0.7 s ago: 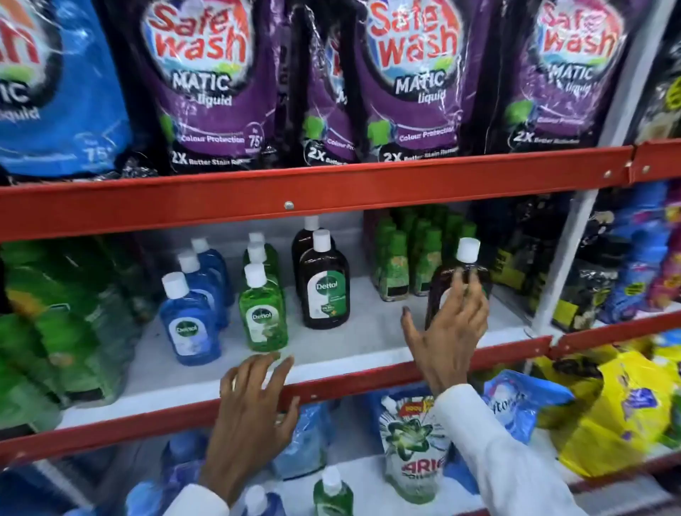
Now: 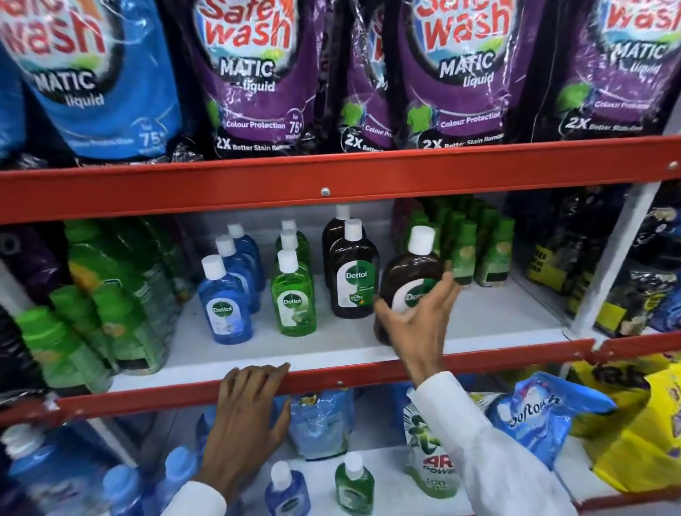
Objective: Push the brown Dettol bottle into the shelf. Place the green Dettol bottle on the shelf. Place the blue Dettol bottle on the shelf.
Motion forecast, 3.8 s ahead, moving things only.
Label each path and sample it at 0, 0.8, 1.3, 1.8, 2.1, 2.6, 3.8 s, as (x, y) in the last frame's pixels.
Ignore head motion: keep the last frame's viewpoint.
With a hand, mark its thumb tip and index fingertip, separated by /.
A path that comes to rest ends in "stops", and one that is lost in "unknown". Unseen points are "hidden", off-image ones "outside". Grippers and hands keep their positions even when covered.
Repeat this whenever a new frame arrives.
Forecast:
brown Dettol bottle: (410, 287) (358, 301) stops
green Dettol bottle: (354, 486) (354, 486) (342, 474) (275, 332) (278, 323) (270, 325) (169, 334)
blue Dettol bottle: (286, 493) (286, 493) (286, 493) (286, 493) (286, 493) (286, 493) (203, 348)
left hand: (287, 406)/(284, 371) (255, 422)/(260, 367) (224, 422)/(230, 366) (226, 425)/(231, 369) (227, 428)/(231, 369) (226, 427)/(228, 368) (185, 425)/(175, 384)
right hand: (374, 298)/(440, 262) (364, 415)/(374, 385) (335, 480)/(341, 449) (273, 323)/(292, 289) (277, 310)/(293, 281) (283, 318)/(301, 270) (184, 351)/(207, 315)

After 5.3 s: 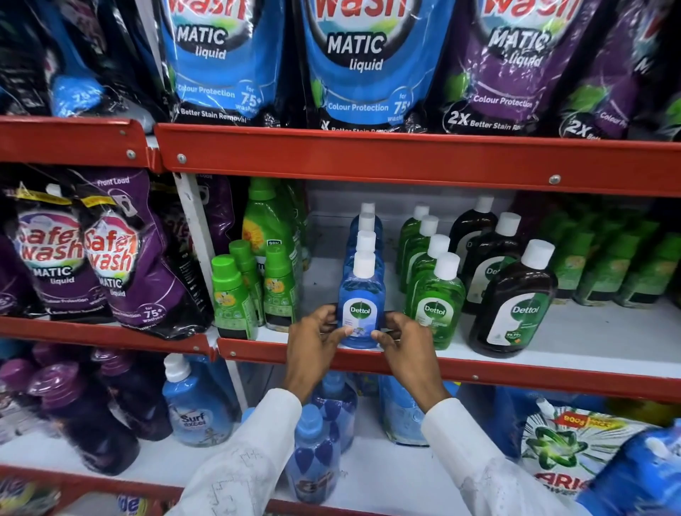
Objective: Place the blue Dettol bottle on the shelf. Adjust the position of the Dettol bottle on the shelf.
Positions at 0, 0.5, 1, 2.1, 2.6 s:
green Dettol bottle: (436, 304) (436, 304) (452, 307) (433, 306) (433, 306)
left hand: (352, 331)/(341, 309) (369, 330)/(369, 329) (421, 329)/(409, 309) (493, 334)/(476, 319) (493, 332)/(481, 322)
right hand: (375, 330)/(378, 317) (445, 334)/(445, 328) (453, 329)/(456, 315) (533, 338)/(530, 317) (533, 338)/(533, 318)

